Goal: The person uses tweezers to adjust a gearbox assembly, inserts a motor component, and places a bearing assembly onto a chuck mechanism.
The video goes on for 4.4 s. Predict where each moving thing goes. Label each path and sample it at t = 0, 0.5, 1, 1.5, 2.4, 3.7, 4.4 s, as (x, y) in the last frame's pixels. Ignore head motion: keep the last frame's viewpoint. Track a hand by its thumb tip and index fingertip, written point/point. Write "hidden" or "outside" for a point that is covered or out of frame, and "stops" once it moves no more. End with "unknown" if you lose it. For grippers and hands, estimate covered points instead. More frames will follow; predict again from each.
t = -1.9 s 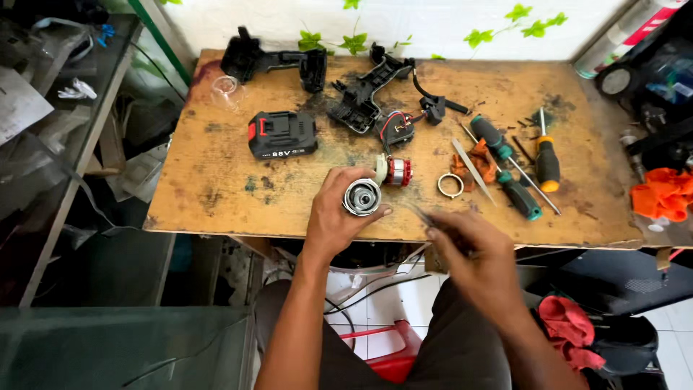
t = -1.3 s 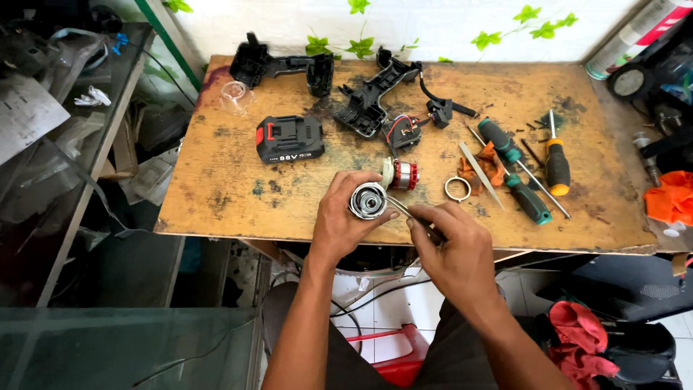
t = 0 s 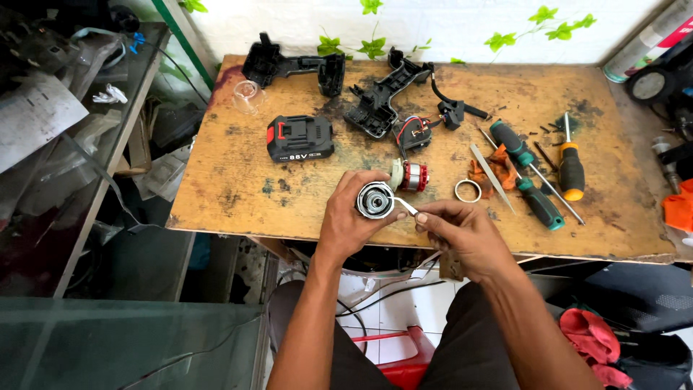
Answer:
curved metal tweezers: (417, 214) (419, 205) (419, 204) (417, 219) (412, 218) (401, 236) (398, 231)
right hand: (417, 218)/(415, 209) (421, 213)/(419, 203) (423, 212)/(418, 197) (423, 231)/(424, 218) (416, 226)/(417, 215) (409, 245)/(410, 238) (407, 237)/(406, 231)

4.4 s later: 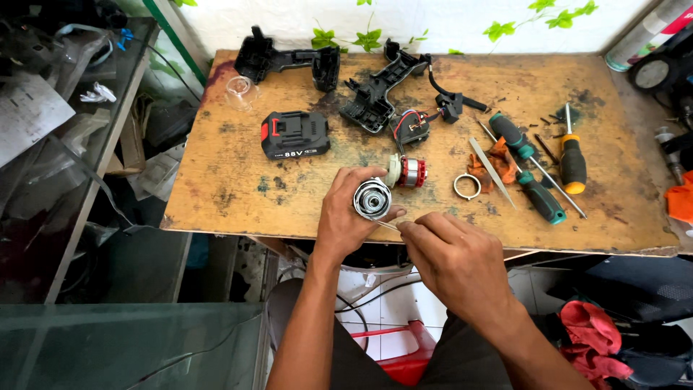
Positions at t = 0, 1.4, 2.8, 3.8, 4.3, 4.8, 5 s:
curved metal tweezers: (396, 227) (394, 225) (415, 205) (410, 183) (415, 178) (388, 178) (386, 177)
left hand: (403, 211)/(384, 175) (403, 214)/(384, 174) (402, 208)/(380, 171) (394, 211)/(381, 171) stops
right hand: (405, 234)/(404, 228) (405, 226)/(400, 228) (422, 223)/(423, 210) (388, 205)/(391, 197) (392, 201)/(391, 189) (391, 194)/(384, 187) (392, 195)/(386, 185)

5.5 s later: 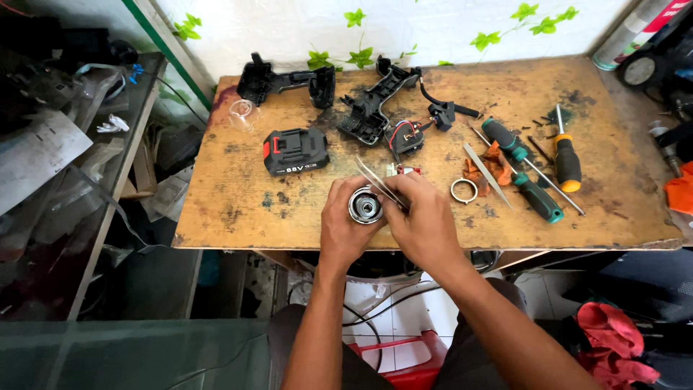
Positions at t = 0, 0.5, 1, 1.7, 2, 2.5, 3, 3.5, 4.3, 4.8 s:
curved metal tweezers: (380, 184) (379, 189) (407, 195) (405, 215) (403, 214) (395, 214) (390, 214) (389, 215) (392, 217) (397, 218)
right hand: (384, 197)/(379, 192) (384, 197)/(378, 194) (401, 208)/(395, 187) (420, 219)/(407, 219) (414, 221)/(400, 219) (409, 212)/(402, 218) (407, 211)/(391, 213) (403, 213)/(396, 214) (405, 214)/(402, 218) (406, 221)/(404, 229)

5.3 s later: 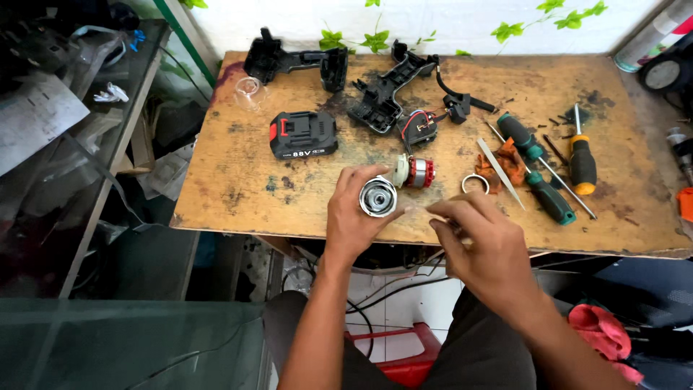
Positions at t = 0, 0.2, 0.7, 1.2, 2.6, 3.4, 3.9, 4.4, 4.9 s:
round metal gearbox assembly: (378, 197) (384, 198) (364, 174) (361, 192) (361, 201) stops
curved metal tweezers: (429, 212) (427, 209) (396, 175) (400, 187) (406, 179) (395, 184) (394, 193) (400, 219) (412, 226)
left hand: (410, 210)/(386, 168) (414, 214)/(389, 166) (389, 205)/(359, 152) (388, 206)/(367, 168) (374, 194)/(357, 170) (374, 194)/(357, 170) (374, 194)/(357, 171) (370, 202)/(356, 170) (365, 205)/(359, 170)
right hand: (438, 220)/(430, 213) (431, 222)/(433, 207) (367, 197)/(380, 173) (380, 206)/(375, 178) (383, 198)/(377, 192) (383, 195)/(378, 189) (383, 196)/(378, 193) (372, 225)/(376, 190) (366, 222)/(381, 197)

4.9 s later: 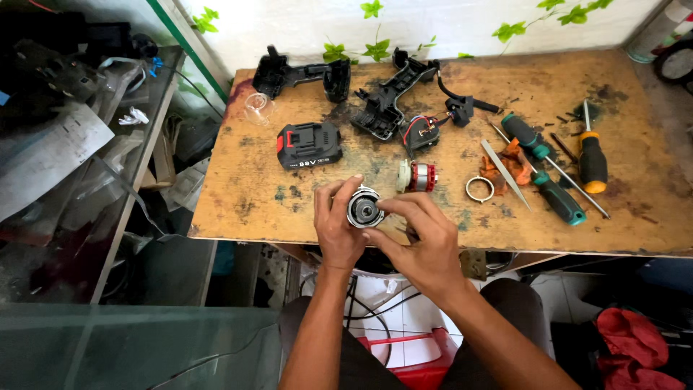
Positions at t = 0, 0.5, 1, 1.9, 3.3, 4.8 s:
curved metal tweezers: (410, 231) (410, 207) (400, 240) (378, 240) (394, 224) (380, 225)
left hand: (369, 210)/(359, 178) (367, 206)/(359, 179) (385, 206)/(358, 176) (378, 210)/(359, 178) (379, 208)/(361, 177) (366, 208)/(363, 177)
right hand: (366, 228)/(378, 203) (364, 232)/(390, 197) (393, 237)/(390, 225) (382, 232)/(376, 228) (378, 222)/(380, 213) (361, 226)/(361, 198)

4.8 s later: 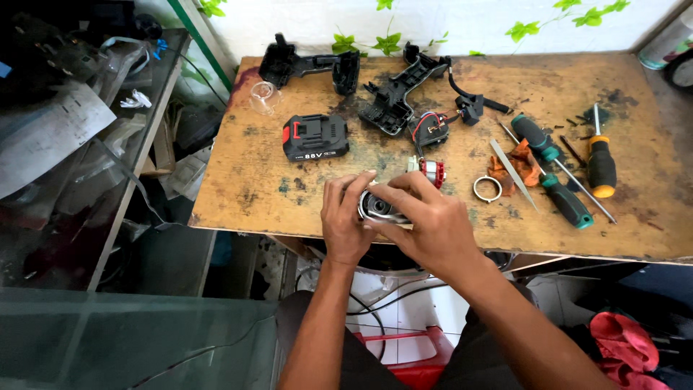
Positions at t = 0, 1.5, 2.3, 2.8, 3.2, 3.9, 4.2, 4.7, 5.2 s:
curved metal tweezers: (390, 220) (428, 210) (405, 215) (398, 211) (398, 209) (401, 215) (404, 216) (404, 206) (400, 196)
left hand: (374, 203)/(374, 171) (389, 206)/(369, 172) (392, 213)/(373, 173) (394, 209)/(375, 173) (394, 208)/(375, 173) (396, 210)/(376, 171) (396, 208)/(374, 172) (393, 204)/(377, 173) (388, 206)/(378, 173)
right hand: (370, 220)/(371, 191) (393, 217)/(400, 197) (418, 219)/(403, 216) (409, 214)/(399, 216) (410, 216)/(399, 221) (416, 218)/(402, 226) (418, 217)/(409, 224) (418, 213)/(405, 207) (414, 203)/(407, 206)

